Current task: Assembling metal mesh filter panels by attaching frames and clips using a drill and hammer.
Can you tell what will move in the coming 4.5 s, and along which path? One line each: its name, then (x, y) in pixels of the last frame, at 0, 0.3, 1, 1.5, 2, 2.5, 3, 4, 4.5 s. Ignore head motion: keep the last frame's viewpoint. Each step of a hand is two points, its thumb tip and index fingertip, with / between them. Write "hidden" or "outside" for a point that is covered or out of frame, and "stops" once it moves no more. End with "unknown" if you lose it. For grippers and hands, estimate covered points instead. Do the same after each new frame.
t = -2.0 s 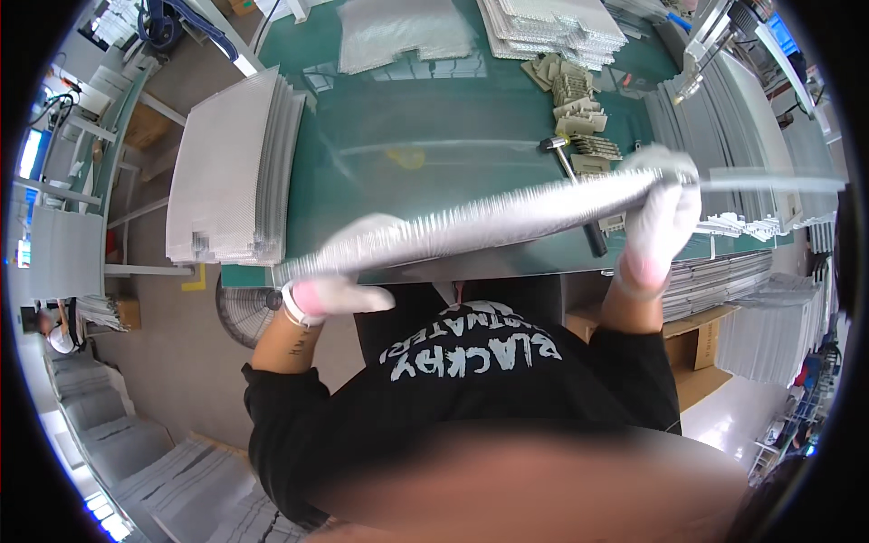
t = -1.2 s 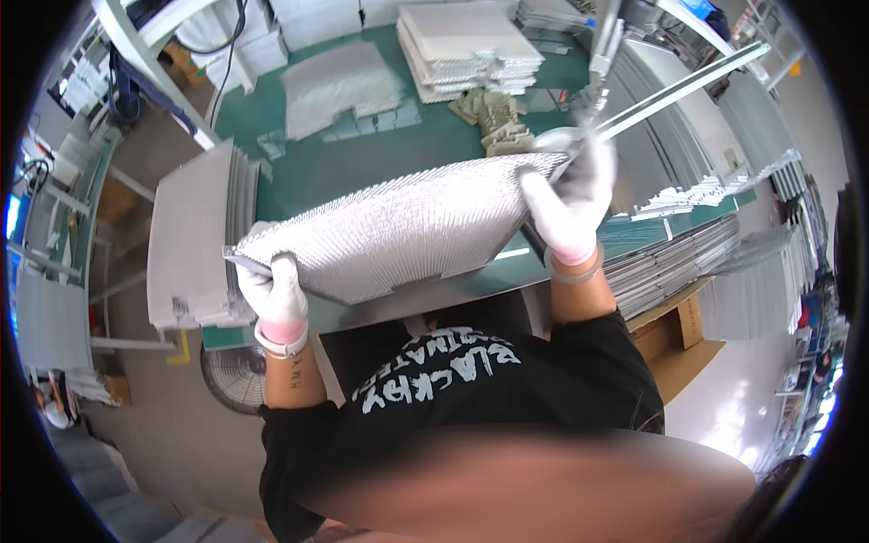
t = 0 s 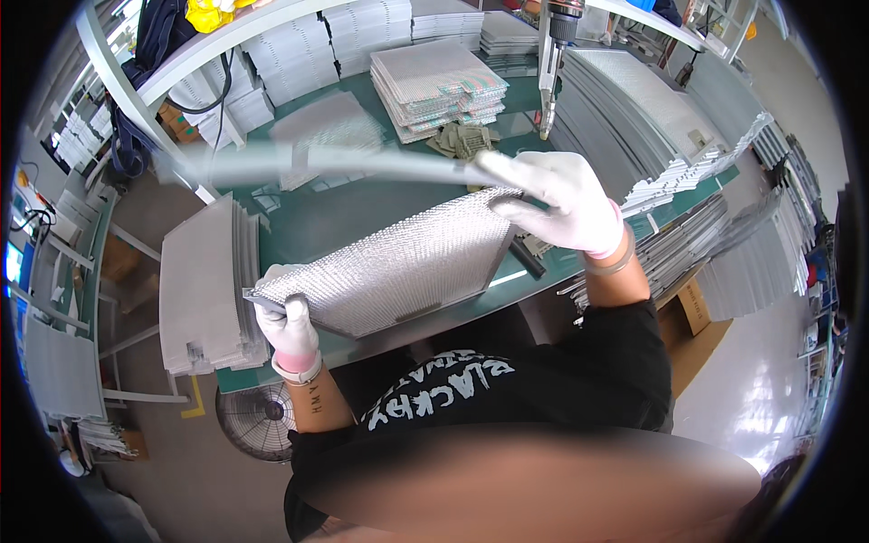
framed metal mesh filter panel: (394, 269) (395, 278) (386, 301) (383, 295) (375, 285) (375, 282) (401, 233) (340, 237) (334, 241)
black-handled hammer: (521, 252) (521, 252) (521, 252) (521, 252) (521, 252) (521, 252) (500, 229) (549, 197) (527, 240)
left hand: (296, 296)/(290, 279) (305, 299)/(287, 278) (288, 297)/(244, 277) (298, 288)/(228, 287) (276, 273)/(238, 263) (276, 274)/(242, 253) (355, 208)/(392, 172) (462, 192)/(435, 133) (468, 196)/(452, 149)
right hand: (500, 205)/(486, 143) (509, 201)/(458, 185) (445, 252)/(372, 256) (434, 239)/(362, 245) (429, 226)/(361, 226) (432, 228)/(381, 222) (515, 255)/(519, 233) (590, 246)/(576, 199) (550, 267)/(536, 237)

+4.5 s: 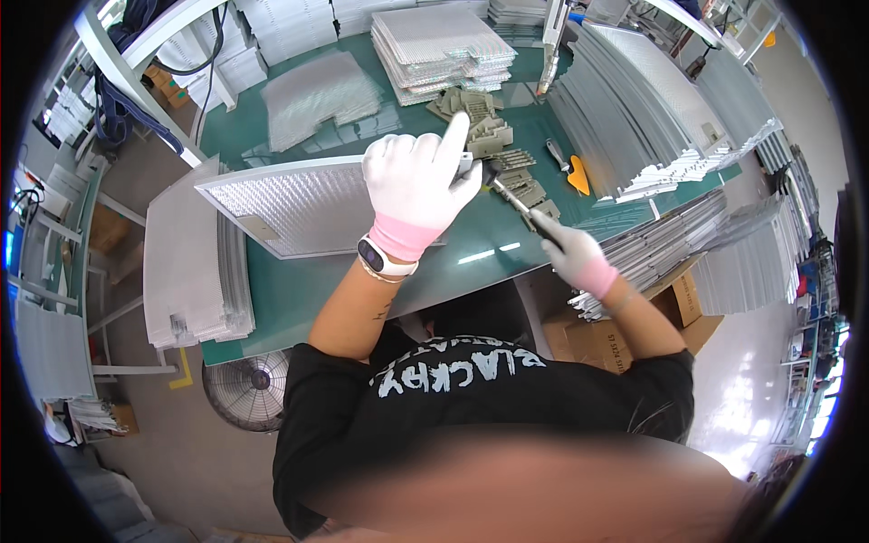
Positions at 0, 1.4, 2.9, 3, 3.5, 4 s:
framed metal mesh filter panel: (323, 206) (327, 198) (330, 187) (330, 186) (330, 186) hidden
black-handled hammer: (527, 214) (488, 214) stops
power drill with gray screw feeder: (557, 22) (417, 24) (428, 31) (421, 30) (396, 40) (359, 74)
left hand: (469, 164)/(456, 113) (465, 158)/(456, 157) (469, 169)/(458, 160) (466, 171)/(466, 150) (468, 166)/(463, 153) (467, 185)/(465, 165)
right hand: (549, 244)/(536, 211) outside outside outside outside outside

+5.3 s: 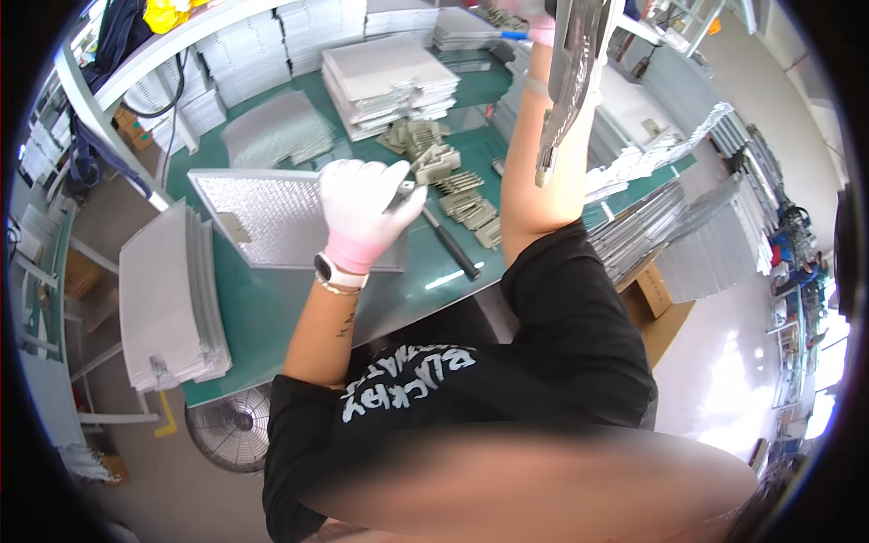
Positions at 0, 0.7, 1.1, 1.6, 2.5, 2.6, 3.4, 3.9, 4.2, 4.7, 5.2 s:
framed metal mesh filter panel: (292, 220) (293, 222) (291, 215) (298, 217) (279, 215) (278, 216) (279, 211) (280, 208) (289, 209) (379, 230) (379, 230)
power drill with gray screw feeder: (577, 54) (416, 49) (420, 112) (450, 54) (472, 56) (473, 56) (509, 36) (463, 71) (472, 97) (460, 125) (450, 131)
left hand: (415, 188)/(404, 173) (401, 188)/(382, 146) (373, 166)/(365, 142) (417, 199)/(396, 171) (424, 199)/(414, 182) (424, 200)/(414, 182) (429, 200)/(417, 182) (421, 194)/(399, 154) (420, 192)/(406, 159) (425, 129)/(370, 29) (417, 118)/(388, 62)
right hand: outside outside (450, 63)/(456, 36) outside outside outside outside (520, 21)/(508, 11) (515, 53)/(515, 36) (499, 86)/(498, 74) (490, 79)/(487, 61)

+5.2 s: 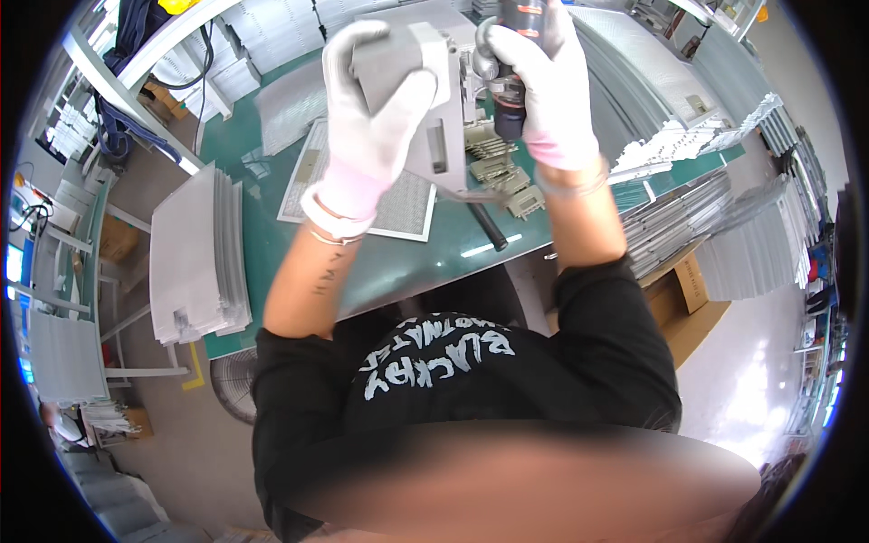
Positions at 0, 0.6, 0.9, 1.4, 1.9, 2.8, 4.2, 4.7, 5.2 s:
framed metal mesh filter panel: (383, 197) (383, 197) (383, 197) (383, 197) (383, 197) (354, 181) (340, 164) (342, 156) (344, 153)
power drill with gray screw feeder: (455, 88) (473, 85) (466, 81) (556, 53) (578, 8) (549, 25) (442, 16) outside (629, 18)
left hand: (420, 76)/(382, 21) (422, 73)/(393, 16) (428, 84)/outside (547, 75)/outside (607, 30)/outside (451, 131)/(426, 122) (462, 151)/(441, 147) (471, 144)/(451, 134) (471, 155)/(453, 130)
right hand: (496, 32)/(494, 14) (529, 73)/(541, 37) (510, 26)/(514, 23) (584, 25)/(561, 9) (596, 22)/(577, 2) outside outside outside outside

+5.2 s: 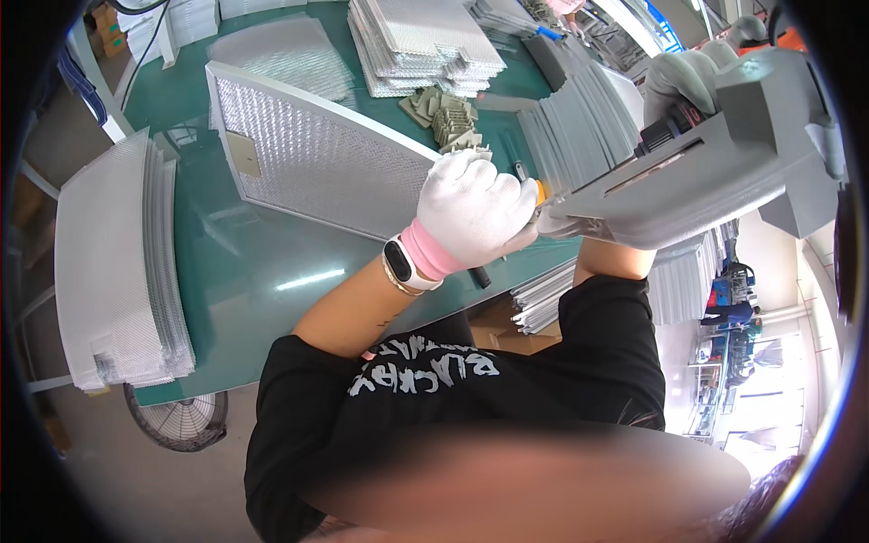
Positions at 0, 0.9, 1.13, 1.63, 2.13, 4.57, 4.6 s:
framed metal mesh filter panel: (339, 156) (340, 159) (342, 159) (343, 158) (341, 156) (349, 178) (350, 176)
power drill with gray screw feeder: (706, 156) (679, 103) (673, 96) (679, 105) (703, 140) (607, 79) (607, 79)
left hand: (527, 215)/(522, 187) (521, 201)/(533, 183) (533, 201)/(518, 193) (536, 204)/(519, 193) (531, 209)/(517, 200) (501, 205)/(501, 179) (497, 204)/(499, 181)
right hand: (740, 89)/(723, 55) (764, 94)/(752, 51) (752, 95)/(747, 56) (738, 103)/(718, 84) (735, 99)/(711, 67) (517, 209)/(508, 175) (511, 214)/(503, 181)

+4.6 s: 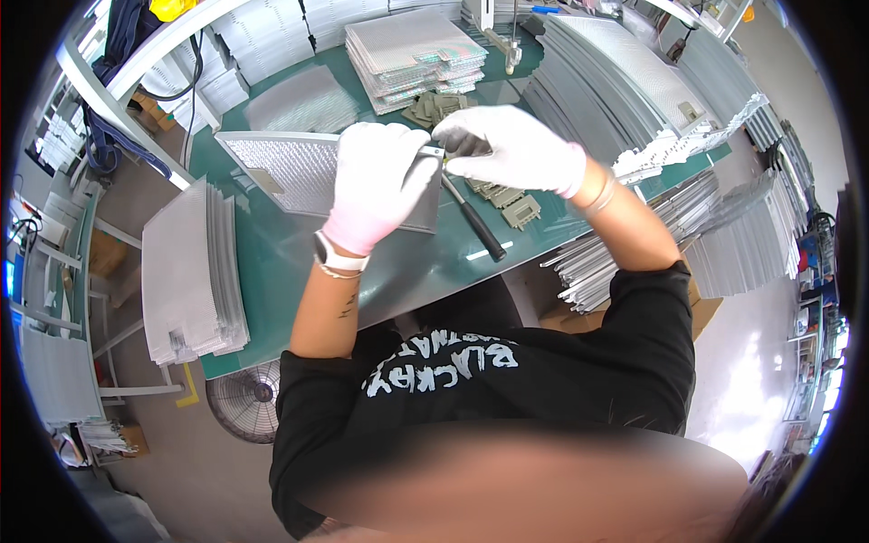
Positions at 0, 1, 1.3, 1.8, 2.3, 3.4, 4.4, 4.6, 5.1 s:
framed metal mesh filter panel: (323, 174) (303, 208) (303, 204) (313, 188) (312, 177) stops
gray-handled screwdriver: (534, 147) (534, 147) (528, 143) (544, 142) (441, 111) (347, 105) (390, 96) (383, 93) (343, 109)
left hand: (437, 165)/(425, 144) (435, 218)/(407, 203) (433, 206)/(414, 196) (444, 186)/(430, 168) (433, 184)/(423, 167) stops
right hand: (454, 170)/(441, 146) (430, 215)/(421, 205) (530, 139)/(534, 127) (546, 134)/(545, 110) (484, 98)/(470, 8) (430, 68)/(371, 10) (396, 47)/(400, 34) (407, 48)/(372, 24) (388, 66)/(341, 28)

